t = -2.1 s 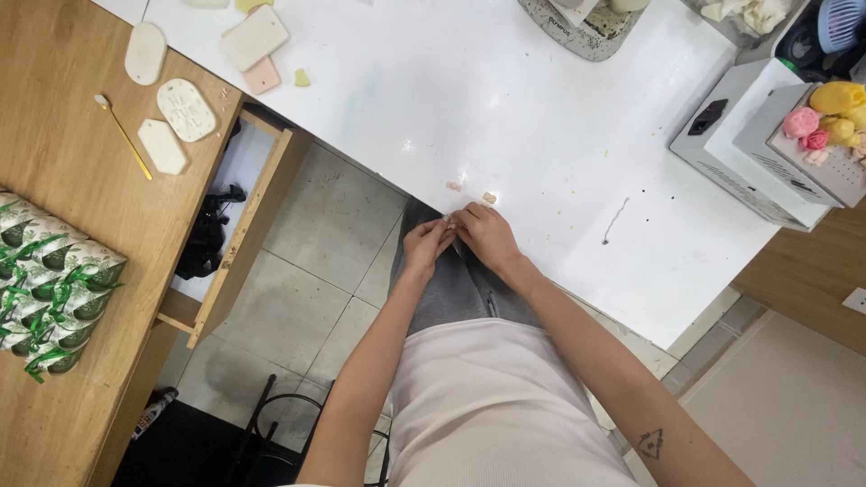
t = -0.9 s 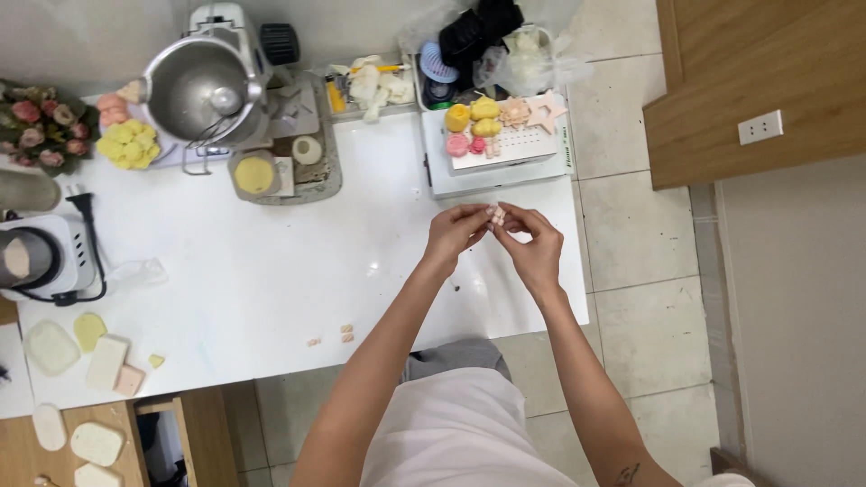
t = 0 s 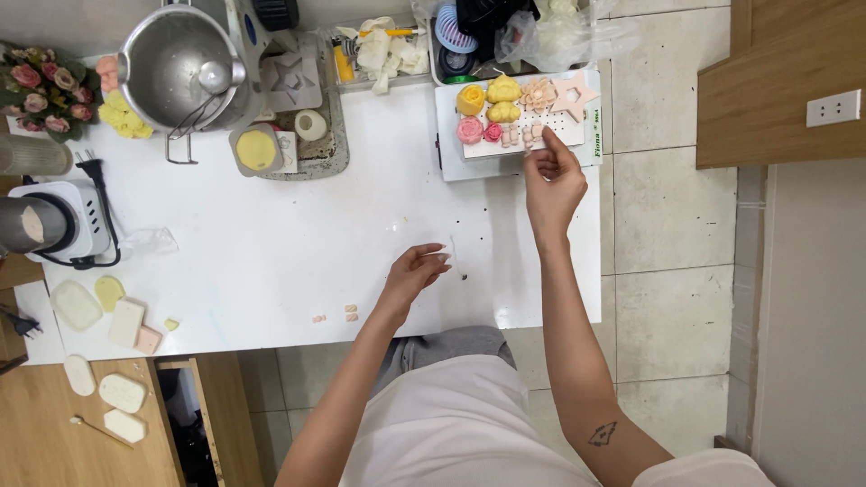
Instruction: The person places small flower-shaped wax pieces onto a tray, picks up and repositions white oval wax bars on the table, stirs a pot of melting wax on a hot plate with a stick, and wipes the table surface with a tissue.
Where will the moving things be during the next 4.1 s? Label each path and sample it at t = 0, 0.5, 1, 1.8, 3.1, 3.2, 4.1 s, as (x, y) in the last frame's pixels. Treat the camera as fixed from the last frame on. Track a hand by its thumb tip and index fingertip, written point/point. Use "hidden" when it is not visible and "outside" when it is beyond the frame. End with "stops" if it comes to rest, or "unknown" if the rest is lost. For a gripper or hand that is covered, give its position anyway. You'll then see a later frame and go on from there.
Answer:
small pale pink wax pieces: (534, 135) (542, 128) (492, 148) stops
pair of small peach wax pieces: (352, 313) (352, 313) (352, 313) (338, 329) (446, 240) (478, 215) (510, 157)
left hand: (438, 259)/(441, 248) (393, 299)/(397, 290) (320, 352)/(323, 346) (311, 334)/(336, 330) (437, 249)/(439, 231) (468, 222)/(468, 209) (502, 168)/(504, 170)
right hand: (531, 152)/(545, 128) (543, 145)/(556, 127) (397, 269)/(394, 259) (319, 353)/(309, 337) (446, 264)/(448, 245) (477, 237)/(481, 218) (525, 166)/(529, 148)

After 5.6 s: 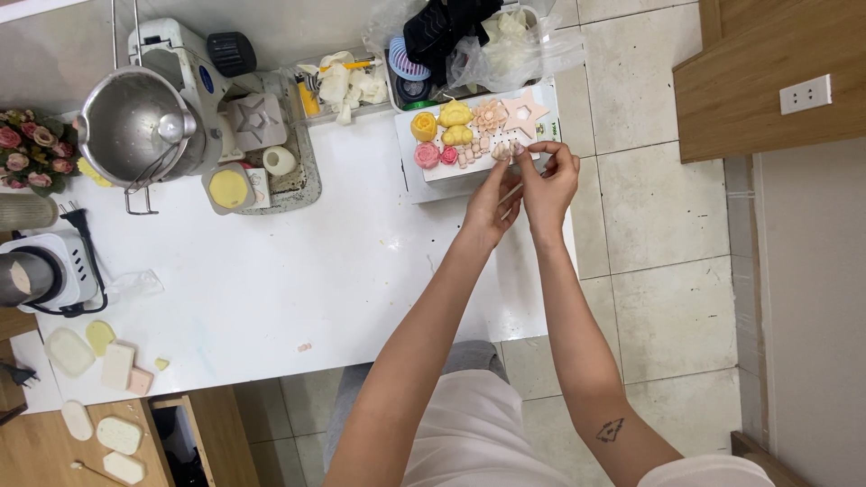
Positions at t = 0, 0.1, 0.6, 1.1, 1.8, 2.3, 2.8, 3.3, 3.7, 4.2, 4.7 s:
small pink wax piece: (304, 348) (304, 348) (304, 348) (304, 348) (280, 368) (289, 409) (324, 354) (509, 203) (550, 121) (546, 132) hidden
left hand: (502, 159)/(514, 174) (501, 165)/(509, 176) (510, 155)/(516, 169) (438, 273)/(452, 282) (296, 396)/(309, 386) (281, 411)/(297, 397) (302, 355)/(331, 343) (480, 202)/(504, 203) (493, 204)/(510, 200) (437, 251)/(452, 245) (313, 375)/(349, 372)
right hand: (518, 151)/(528, 151) (519, 149)/(529, 149) (520, 149)/(526, 147) (483, 205)/(486, 200) (271, 384)/(272, 375) (270, 433)/(268, 427) (316, 382)/(313, 370) (518, 219)/(519, 206) (553, 128)/(562, 120) (560, 148)/(565, 136) (447, 268)/(449, 271)

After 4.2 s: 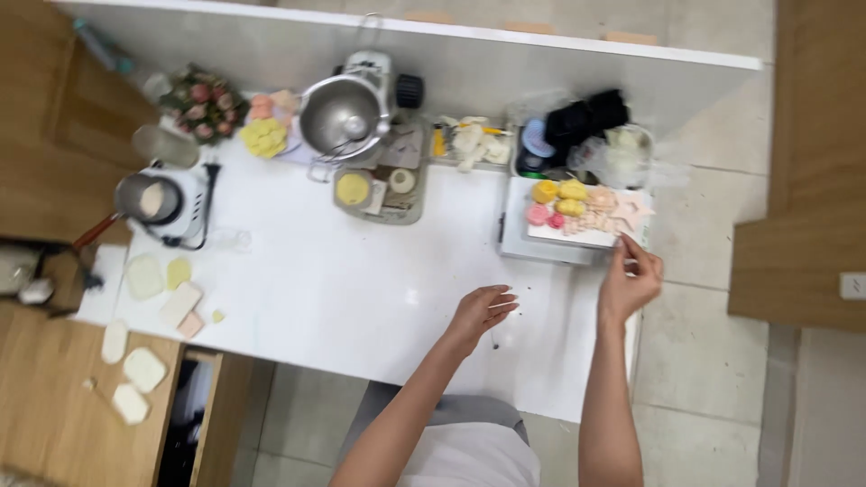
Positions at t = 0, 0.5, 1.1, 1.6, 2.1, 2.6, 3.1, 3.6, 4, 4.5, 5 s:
cream wax figure: (284, 101) (284, 101) (284, 101) (284, 101) (284, 101) (284, 101) (250, 100) (237, 89) (253, 230) (526, 265) (587, 189)
left hand: (492, 288)/(503, 289) (346, 354)/(375, 365) (252, 383)/(270, 377) (129, 375)/(142, 365) outside outside (184, 310)/(191, 282) (229, 342)/(229, 315) (252, 332)/(251, 301) (294, 369)/(294, 337) (388, 391)/(383, 359)
right hand: (621, 243)/(627, 235) (507, 298)/(506, 303) (181, 387)/(179, 378) (177, 396)/(179, 382) (215, 306)/(218, 294) (250, 274)/(253, 261) (226, 107)/(215, 83) (218, 92)/(216, 70) (226, 241)/(246, 205) (504, 277)/(533, 261) (578, 205)/(608, 174)

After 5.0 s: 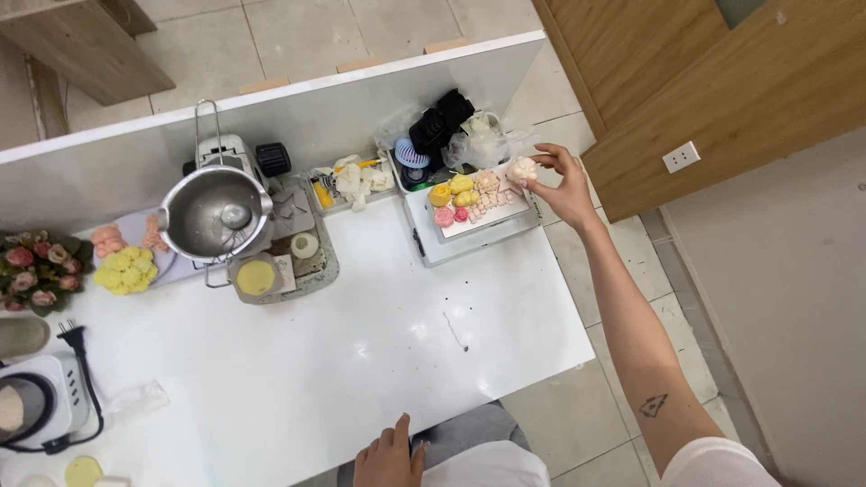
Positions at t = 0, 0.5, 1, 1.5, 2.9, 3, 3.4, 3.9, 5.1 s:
cream wax figure: (521, 170) (504, 179) (500, 166) (532, 168) stops
left hand: (419, 452)/(398, 421) (408, 445)/(384, 416) (367, 443)/(348, 414) (363, 420)/(351, 399) (472, 321)/(467, 317) (457, 283)/(460, 278) (454, 247)/(452, 246) (455, 241)/(455, 241) (455, 235)/(454, 241)
right hand: (524, 184)/(537, 148) (506, 194)/(514, 153) (510, 171)/(512, 161) (504, 208)/(497, 186) (508, 231)/(512, 224) (483, 237)/(485, 232) (480, 240)/(473, 230) (482, 229)/(486, 216) (531, 224)/(525, 211)

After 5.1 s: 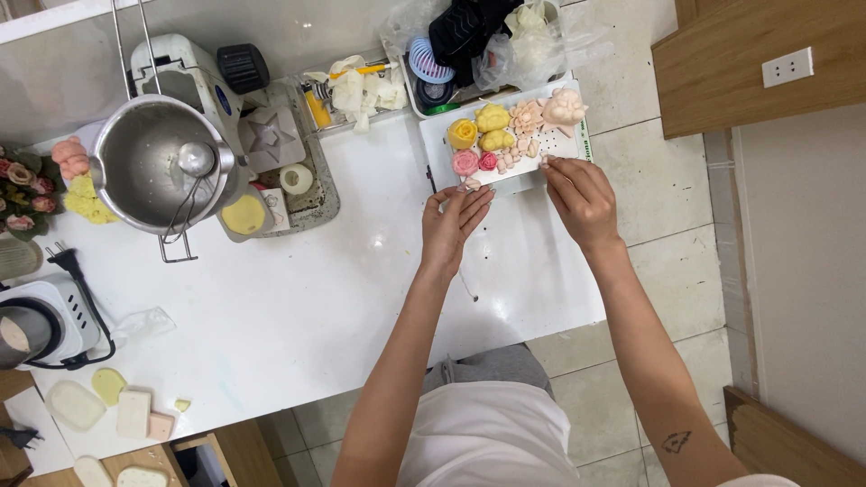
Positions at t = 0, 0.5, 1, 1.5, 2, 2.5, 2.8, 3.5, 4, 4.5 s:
left hand: (460, 186)/(458, 191) (460, 186)/(459, 188) (459, 184)/(458, 188) (459, 187)/(455, 190) (460, 189)/(456, 192) (465, 186)/(459, 188) (470, 188)/(465, 191) (468, 189)/(461, 190) (371, 253)/(368, 250) (34, 160)/(9, 159)
right hand: (551, 178)/(547, 165) (493, 198)/(490, 185) (497, 198)/(491, 185) (534, 171)/(528, 153) (531, 174)/(536, 154) (514, 192)/(510, 180) (515, 195)/(506, 182) (507, 194)/(503, 184) (499, 196)/(497, 190) (491, 265)/(493, 262)

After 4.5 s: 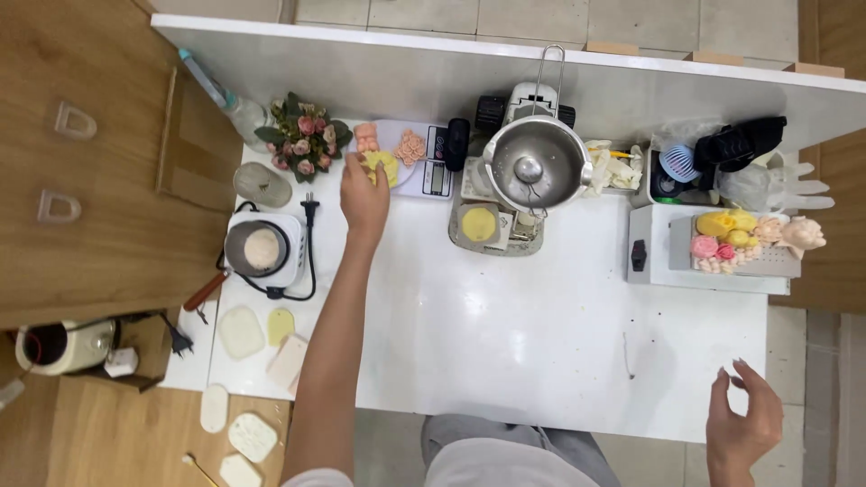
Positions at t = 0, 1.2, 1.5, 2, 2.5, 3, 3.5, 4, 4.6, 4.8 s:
salmon pink wax bear: (365, 137) (470, 361) (598, 330) (767, 288) (774, 286) (792, 271) (792, 271) (792, 271) (792, 271) hidden
yellow flower wax candle: (380, 166) (380, 166) (380, 166) (380, 166) (380, 166) (380, 166) (380, 166) (380, 166) (339, 177) (343, 179)
left hand: (378, 165)/(362, 158) (467, 363)/(442, 355) (605, 430)/(634, 399) (736, 356)/(719, 340) (750, 320)/(736, 298) (752, 320)/(741, 301) (570, 374)/(561, 364) (372, 193)/(317, 177) (372, 195)/(310, 173) (373, 199)/(317, 168)
right hand: (726, 379)/(734, 377) (595, 395)/(580, 365) (639, 391)/(619, 368) (789, 293)/(788, 281) (802, 293)/(799, 290) (811, 314)/(805, 309) (745, 352)/(739, 341) (529, 363)/(532, 353) (382, 223)/(392, 181) (385, 188)/(389, 138)

